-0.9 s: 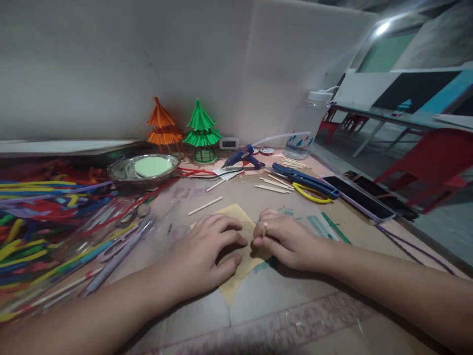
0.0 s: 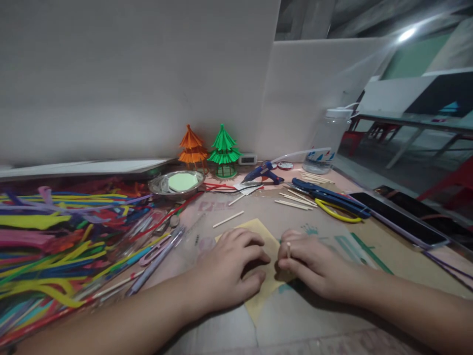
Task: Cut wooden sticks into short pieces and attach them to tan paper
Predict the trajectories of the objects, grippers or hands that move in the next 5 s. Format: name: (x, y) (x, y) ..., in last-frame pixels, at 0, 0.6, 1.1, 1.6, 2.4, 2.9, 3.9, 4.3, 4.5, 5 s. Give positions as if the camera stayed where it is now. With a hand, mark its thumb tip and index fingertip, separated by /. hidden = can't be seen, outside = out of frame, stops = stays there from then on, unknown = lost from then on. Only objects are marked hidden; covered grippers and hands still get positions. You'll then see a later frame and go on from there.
left hand: (263, 276)/(273, 267) (262, 275)/(272, 266) (262, 276)/(272, 267) (262, 275)/(273, 266) (262, 278)/(273, 268) (262, 277)/(273, 267) (268, 270)/(268, 259) (268, 265)/(258, 264) (271, 271)/(258, 263) (270, 268)/(266, 265)
right hand: (278, 262)/(283, 277) (278, 262)/(284, 277) (278, 263)/(283, 279) (279, 263)/(285, 278) (277, 263)/(282, 278) (278, 265)/(283, 279) (277, 252)/(278, 256) (284, 247)/(274, 251) (282, 246)/(275, 248) (283, 244)/(276, 247)

